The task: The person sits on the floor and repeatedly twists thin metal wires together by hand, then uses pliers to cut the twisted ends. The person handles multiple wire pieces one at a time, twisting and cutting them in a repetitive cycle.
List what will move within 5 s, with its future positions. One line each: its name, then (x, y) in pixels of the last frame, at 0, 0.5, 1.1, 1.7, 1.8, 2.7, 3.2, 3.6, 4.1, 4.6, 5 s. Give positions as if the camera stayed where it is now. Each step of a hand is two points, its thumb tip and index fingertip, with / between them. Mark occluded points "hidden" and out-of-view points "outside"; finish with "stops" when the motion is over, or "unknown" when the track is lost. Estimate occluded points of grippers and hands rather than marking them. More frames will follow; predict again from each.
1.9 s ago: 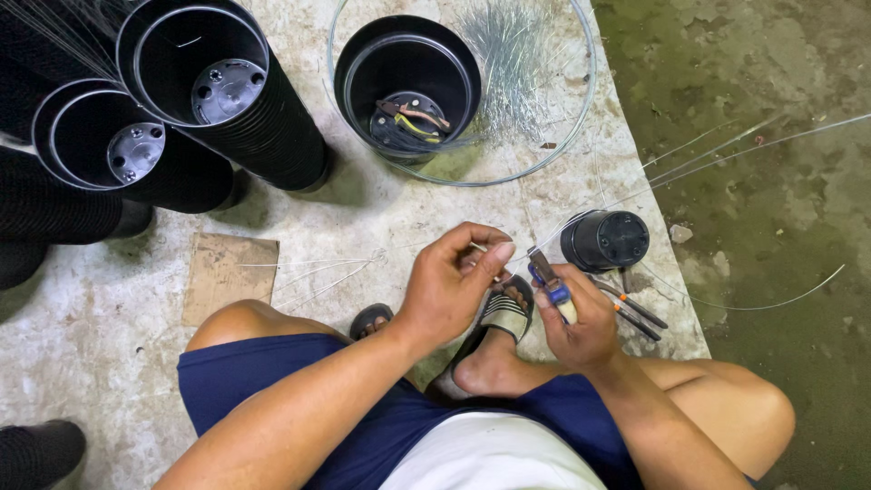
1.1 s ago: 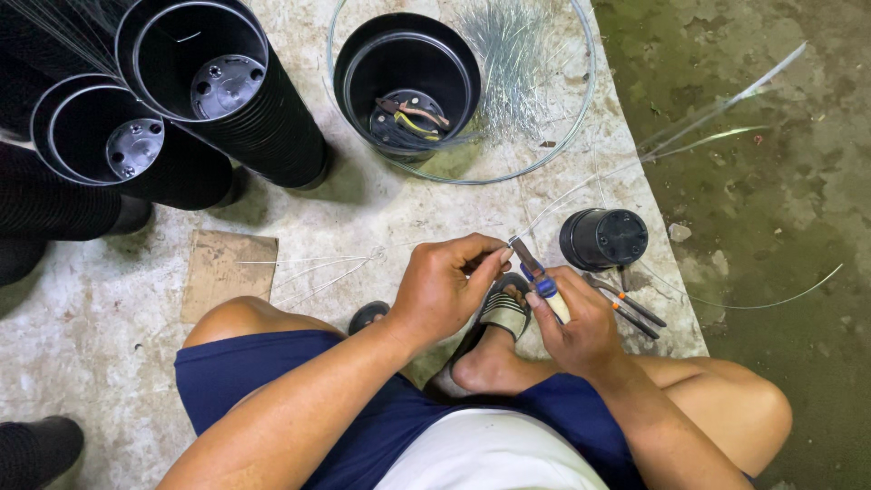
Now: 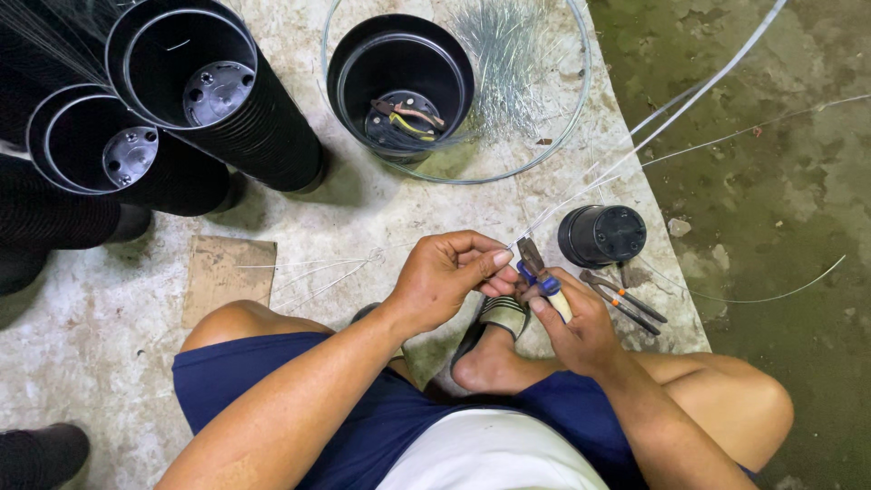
pliers with blue and cream handles: (542, 276) (579, 239) (625, 223) (629, 229) stops
twisted wire strands with hook: (592, 184) (586, 180) (598, 190) (621, 210) (614, 234) (608, 238) (569, 223) (556, 177) (545, 72) (522, 71) (522, 71)
left hand: (501, 256)/(511, 256) (504, 264)/(511, 254) (503, 265)/(511, 260) (504, 271)/(514, 265) (508, 282)/(516, 276) (496, 289)/(498, 290) (506, 292)/(491, 294) (502, 322)/(492, 304) (490, 327)/(484, 318) (484, 360)/(481, 354) (492, 363)/(488, 357)
right hand: (532, 300)/(523, 289) (570, 260)/(576, 266) (609, 242)/(630, 238) (563, 267)/(544, 246) (550, 258)/(533, 255) (623, 218)/(604, 233) (515, 268)/(502, 266) (548, 226)/(538, 229) (555, 110)/(554, 123) (485, 324)/(485, 335) (465, 316)/(470, 316)

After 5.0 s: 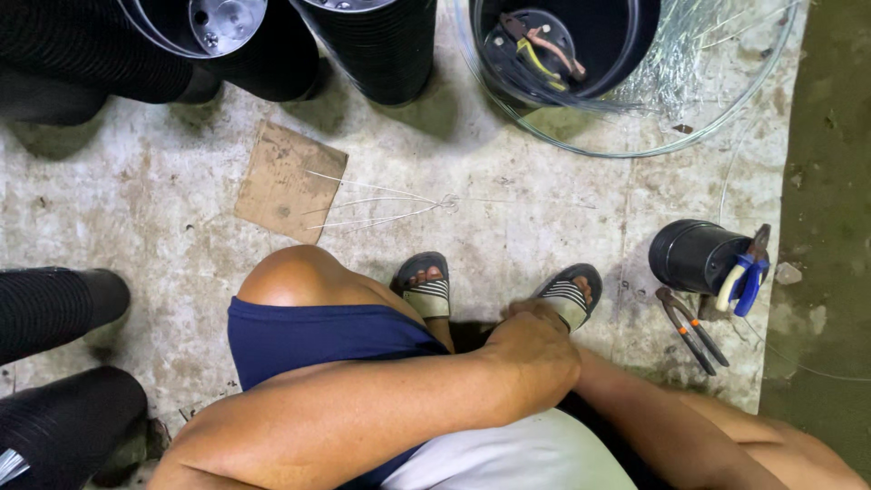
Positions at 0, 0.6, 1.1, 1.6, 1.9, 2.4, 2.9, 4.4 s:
thin wire strands with hook: (388, 208) (388, 208) (402, 221) (460, 238) (515, 236) (550, 244) (565, 157) (714, 187)
left hand: (552, 373)/(547, 362) (570, 362)/(563, 357) (697, 460)/(721, 406) (573, 270)/(586, 242) (601, 268)/(611, 260) (622, 269)/(625, 272) (580, 167)/(584, 160) (598, 180)/(603, 179)
right hand: (523, 299)/(526, 299) (474, 229)/(461, 216) (473, 239)/(468, 232) (541, 253)/(538, 241) (644, 242)/(634, 233) (677, 236)/(663, 220) (627, 150)/(633, 138) outside

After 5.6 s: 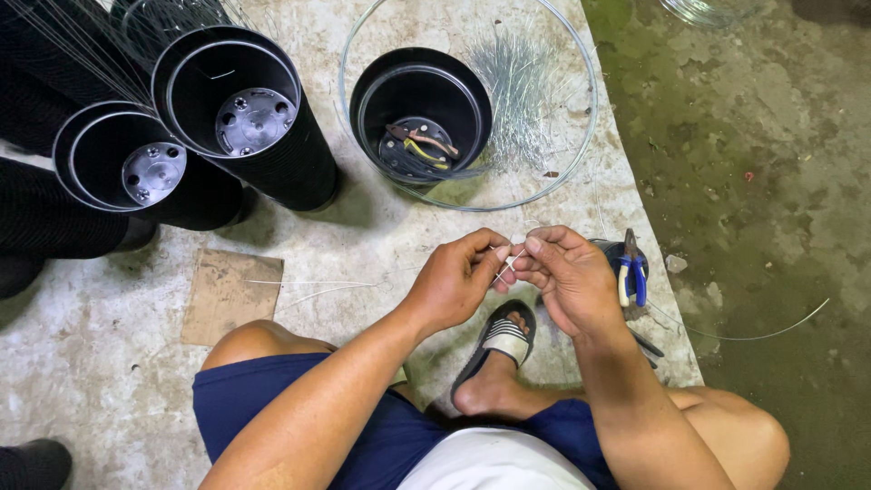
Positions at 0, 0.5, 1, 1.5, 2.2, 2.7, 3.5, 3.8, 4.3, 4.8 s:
thin wire strands with hook: (501, 269) (486, 267) (472, 267) (455, 255) (499, 244) (468, 274) (481, 276) (482, 277) (484, 276) (485, 270)
left hand: (506, 252)/(512, 254) (516, 269)/(512, 239) (507, 254)/(508, 245) (505, 257)/(505, 246) (480, 254)/(491, 248) (517, 268)/(521, 252) (518, 265)/(521, 255) (518, 268)/(521, 256) (519, 269)/(521, 255) (515, 270)/(516, 261)
right hand: (537, 244)/(533, 239) (552, 241)/(555, 237) (553, 247)/(555, 241) (576, 243)/(569, 242) (611, 242)/(604, 242) (537, 257)/(534, 260) (551, 257)/(544, 262) (540, 260)/(532, 262) (547, 261)/(533, 261) (550, 264)/(545, 259)

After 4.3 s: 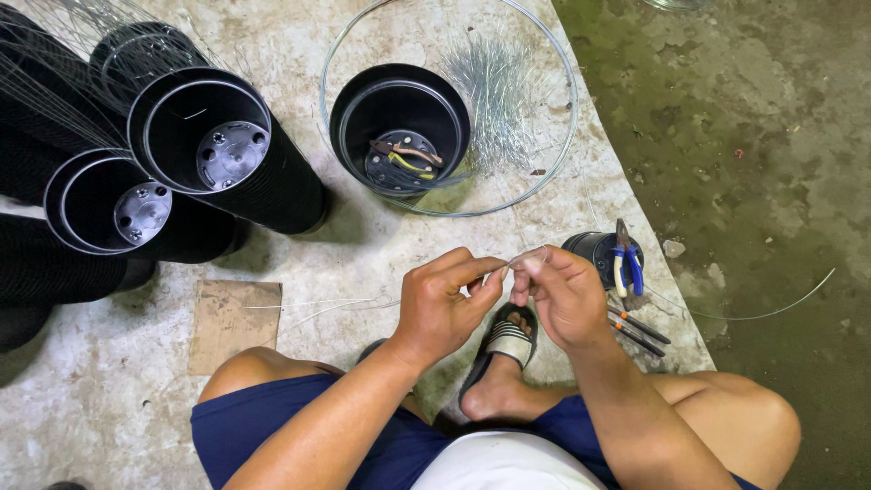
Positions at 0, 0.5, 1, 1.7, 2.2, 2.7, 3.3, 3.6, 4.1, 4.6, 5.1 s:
thin wire strands with hook: (470, 286) (470, 280) (463, 273) (465, 285) (468, 297) (470, 287) (471, 294) (471, 299) (476, 316) (468, 298) (467, 294)
left hand: (501, 276)/(501, 262) (498, 277)/(499, 268) (488, 267)/(493, 264) (494, 279)/(494, 272) (499, 307)/(504, 300) (493, 285)/(498, 272) (499, 286)/(500, 275) (500, 297)/(502, 289) (502, 326)/(512, 319) (494, 296)/(498, 284) (492, 286)/(496, 275)
right hand: (532, 263)/(518, 265) (536, 266)/(530, 261) (500, 274)/(501, 267) (514, 275)/(517, 273) (520, 283)/(515, 286) (519, 292)/(514, 289) (515, 289)/(520, 286) (523, 289)/(521, 279) (528, 304)/(523, 308) (511, 298)/(506, 291) (514, 291)/(512, 288)

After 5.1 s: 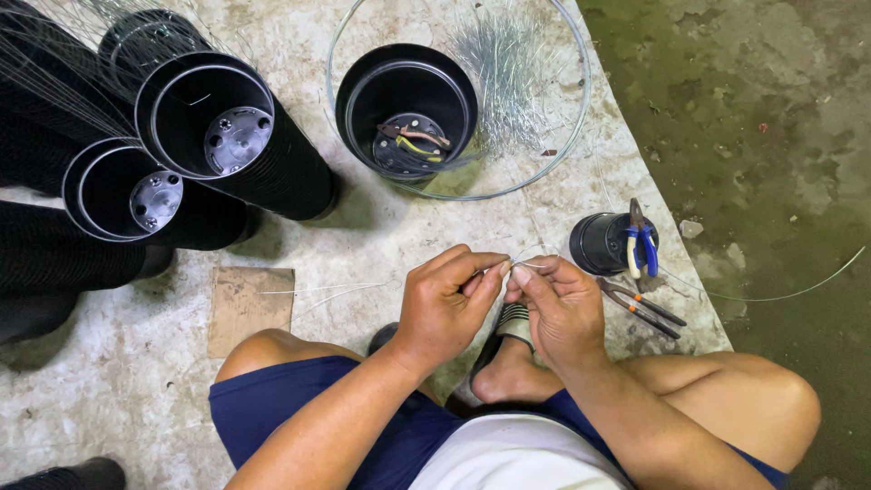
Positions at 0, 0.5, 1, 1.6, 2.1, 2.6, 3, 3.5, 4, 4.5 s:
thin wire strands with hook: (476, 279) (477, 281) (479, 285) (486, 294) (492, 304) (491, 312) (493, 313) (493, 325) (491, 303) (491, 302)
left hand: (501, 270)/(504, 259) (502, 272)/(504, 259) (504, 280)/(507, 271) (516, 302)/(515, 291) (515, 315)/(524, 306) (513, 318)/(522, 306) (516, 318)/(521, 306) (520, 328)/(524, 311) (519, 305)/(519, 303) (518, 306)/(517, 303)
right hand: (525, 276)/(522, 273) (520, 278)/(528, 271) (522, 277)/(526, 270) (538, 287)/(537, 289) (541, 292)/(543, 305) (570, 285)/(553, 280) (535, 317)/(547, 301) (544, 326)/(547, 311) (545, 323)/(551, 294) (536, 312)/(545, 296)

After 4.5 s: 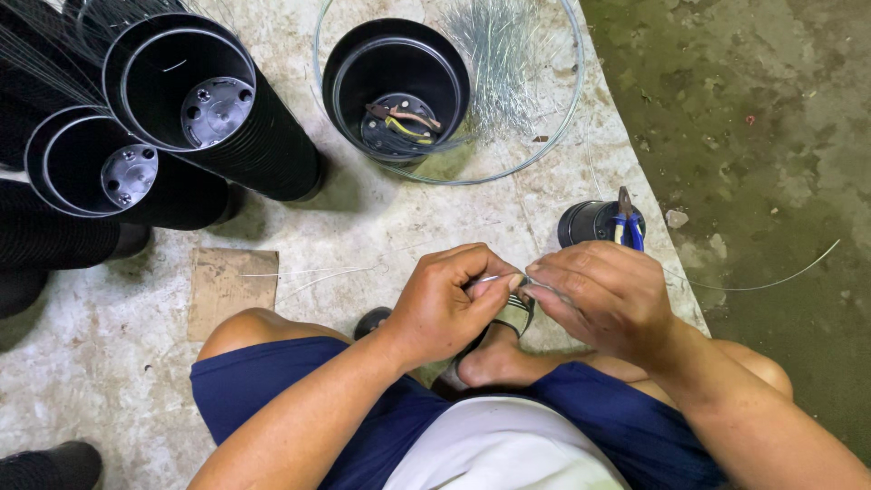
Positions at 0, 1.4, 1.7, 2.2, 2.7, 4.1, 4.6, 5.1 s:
pliers with blue and cream handles: (627, 223) (627, 223) (627, 223) (627, 223) (627, 223) (623, 218) (622, 228) (560, 273)
thin wire strands with hook: (485, 280) (477, 293) (485, 299) (496, 303) (511, 309) (537, 211) (533, 204) (556, 181)
left hand: (511, 284)/(511, 281) (510, 317)/(523, 299) (527, 312)/(522, 303) (537, 326)/(532, 315) (537, 332)/(539, 328) (521, 269)/(519, 259) (505, 259)/(509, 256) (501, 255)/(502, 258)
right hand: (529, 291)/(540, 274) (534, 294)/(537, 309) (548, 308)/(552, 313) (550, 320)/(549, 325) (559, 334)/(559, 333) (609, 220)/(642, 203) (614, 238)/(638, 231) (553, 294)/(548, 285)

